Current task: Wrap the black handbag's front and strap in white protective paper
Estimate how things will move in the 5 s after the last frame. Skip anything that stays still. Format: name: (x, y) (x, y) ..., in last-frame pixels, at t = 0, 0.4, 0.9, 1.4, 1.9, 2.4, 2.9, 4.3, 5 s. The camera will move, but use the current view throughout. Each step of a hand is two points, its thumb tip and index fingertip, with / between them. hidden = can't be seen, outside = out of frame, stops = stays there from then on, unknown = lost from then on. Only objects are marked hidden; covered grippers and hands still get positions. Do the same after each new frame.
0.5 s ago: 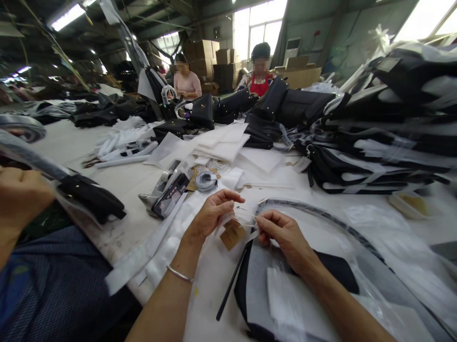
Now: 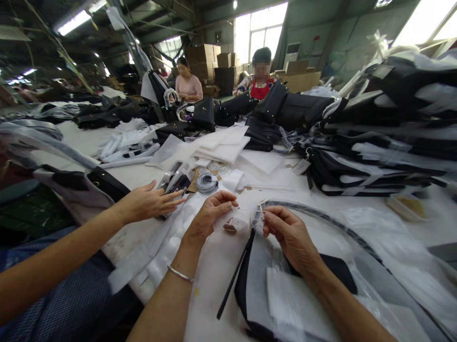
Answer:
brown hang tag with translucent sleeve: (234, 226) (255, 248) (253, 247) (252, 230) (254, 230) (256, 230) (258, 230) (250, 222) (257, 233)
thin yellow rubber band: hidden hidden hidden hidden (253, 214) (248, 211) (243, 209) hidden hidden
left hand: (232, 203)/(232, 198) (219, 200)/(220, 193) (257, 219)/(256, 222) (255, 218)/(252, 222) (249, 216)/(249, 219) (251, 222)/(256, 222) (239, 210)/(240, 198) (265, 237)/(256, 195) (256, 222)/(262, 207)
right hand: (265, 213)/(264, 215) (268, 212)/(268, 215) (265, 216)/(265, 215) (256, 221)/(257, 214) (263, 213)/(265, 205) (256, 220)/(257, 212) (263, 215)/(267, 219) (262, 218)/(261, 219) (263, 215)/(263, 218)

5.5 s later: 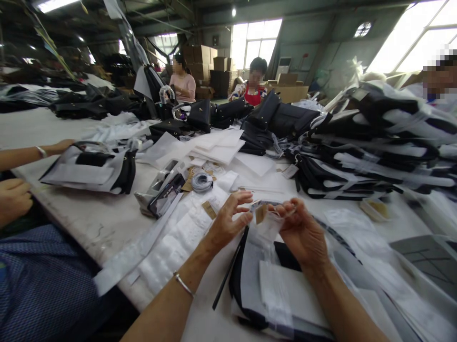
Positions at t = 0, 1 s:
left hand: (248, 212)/(251, 202) (250, 217)/(255, 218)
right hand: (298, 201)/(293, 204) (259, 222)/(253, 227)

